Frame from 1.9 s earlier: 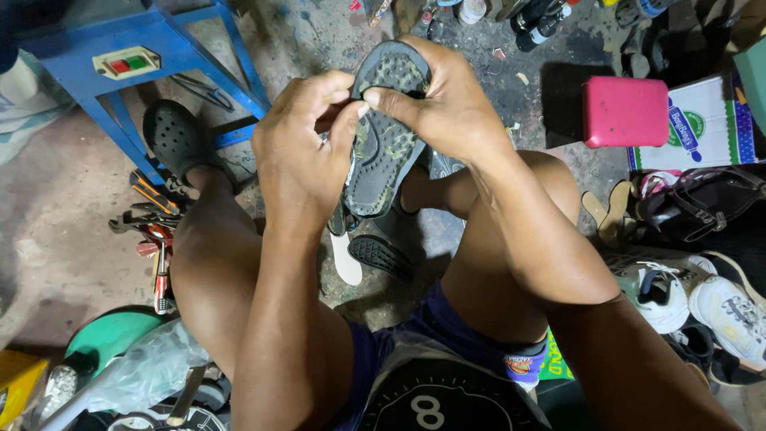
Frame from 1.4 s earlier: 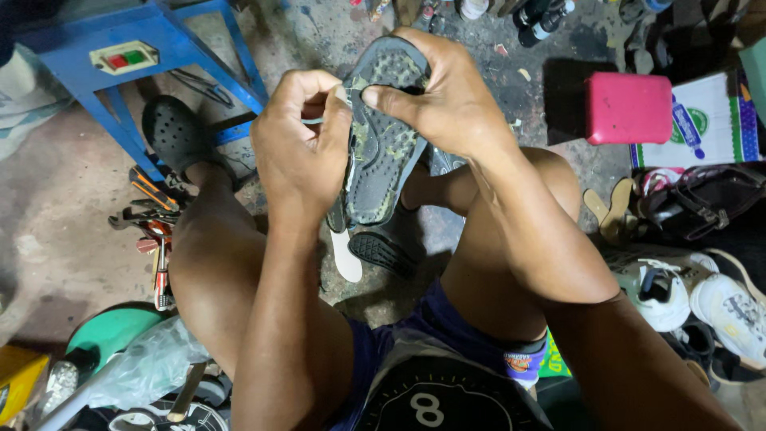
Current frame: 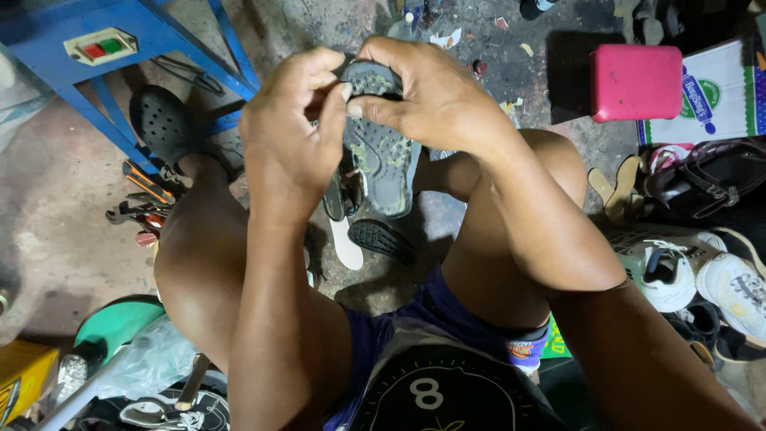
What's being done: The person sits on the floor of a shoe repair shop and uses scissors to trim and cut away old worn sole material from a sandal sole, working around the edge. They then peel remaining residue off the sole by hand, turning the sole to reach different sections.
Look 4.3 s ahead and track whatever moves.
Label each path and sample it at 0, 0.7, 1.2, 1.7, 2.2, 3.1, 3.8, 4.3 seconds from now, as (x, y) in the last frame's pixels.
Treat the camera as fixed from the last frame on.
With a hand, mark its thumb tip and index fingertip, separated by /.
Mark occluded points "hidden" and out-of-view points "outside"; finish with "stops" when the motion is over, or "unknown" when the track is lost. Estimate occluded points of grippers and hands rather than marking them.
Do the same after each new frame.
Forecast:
worn dark gray sandal sole: (379, 141) (376, 137) (372, 144) (355, 137) (359, 139) (355, 150) (353, 145) (342, 130)
left hand: (343, 85)/(334, 50) (345, 97)/(322, 56) (355, 80)/(340, 63) (329, 71)/(316, 76) (335, 75)/(314, 85) (336, 95)/(327, 90) (326, 84)/(308, 91) (311, 66)/(295, 67)
right hand: (357, 109)/(362, 76) (350, 58)/(360, 52) (354, 51)/(371, 47) (363, 54)/(371, 35) (370, 59)/(376, 55) (385, 19)/(391, 22) (360, 62)/(362, 62) (366, 82)/(375, 79)

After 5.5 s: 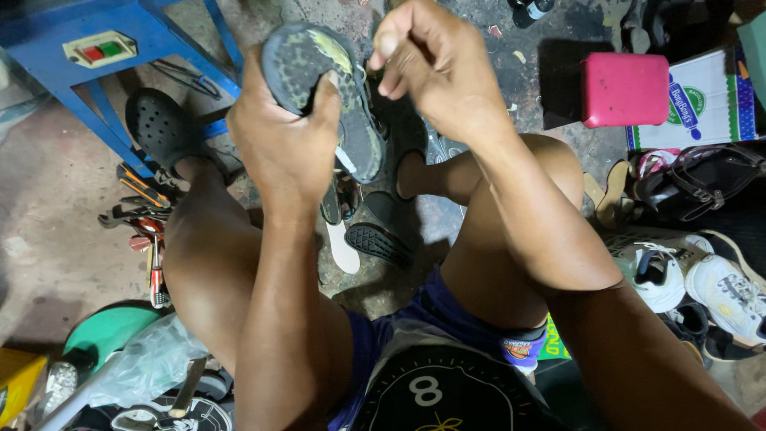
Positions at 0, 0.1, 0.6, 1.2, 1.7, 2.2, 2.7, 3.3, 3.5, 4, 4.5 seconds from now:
worn dark gray sandal sole: (342, 101) (336, 98) (331, 98) (327, 95) (324, 100) (331, 101) (304, 107) (331, 100) stops
left hand: (326, 80)/(296, 54) (323, 74)/(291, 42) (309, 79)/(273, 46) (308, 70)/(280, 50) (316, 70)/(277, 52) (327, 73)/(285, 52) (295, 79)/(265, 64) (322, 74)/(282, 58) (319, 73)/(284, 60) (323, 73)/(285, 53) (326, 77)/(287, 57)
right hand: (388, 43)/(386, 52) (367, 60)/(374, 60) (366, 69)/(371, 69) (358, 72)/(364, 68) (362, 78)/(366, 75) (358, 74)/(362, 72) (373, 53)/(376, 41) (367, 60)/(370, 54) (346, 77)/(356, 63) (359, 70)/(369, 73) (356, 62)/(365, 69)

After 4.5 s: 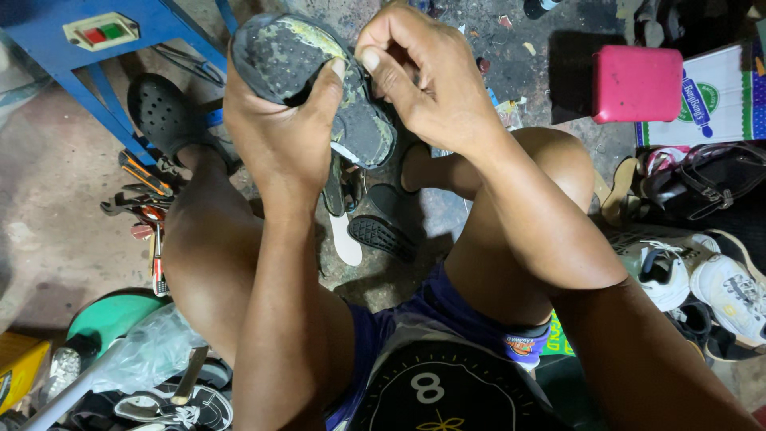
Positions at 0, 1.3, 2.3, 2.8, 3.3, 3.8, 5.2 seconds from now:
worn dark gray sandal sole: (341, 93) (342, 114) (343, 103) (325, 94) (307, 85) (284, 76) (335, 0)
left hand: (334, 66)/(294, 44) (356, 86)/(336, 68) (342, 73)/(306, 55) (316, 57)/(281, 39) (297, 46)/(255, 28) (232, 43)/(207, 17) (317, 32)/(317, 39)
right hand: (366, 50)/(374, 58) (368, 65)/(374, 79) (372, 69)/(376, 77) (349, 96)/(371, 83) (362, 84)/(363, 77) (367, 66)/(375, 69) (387, 31)/(407, 33)

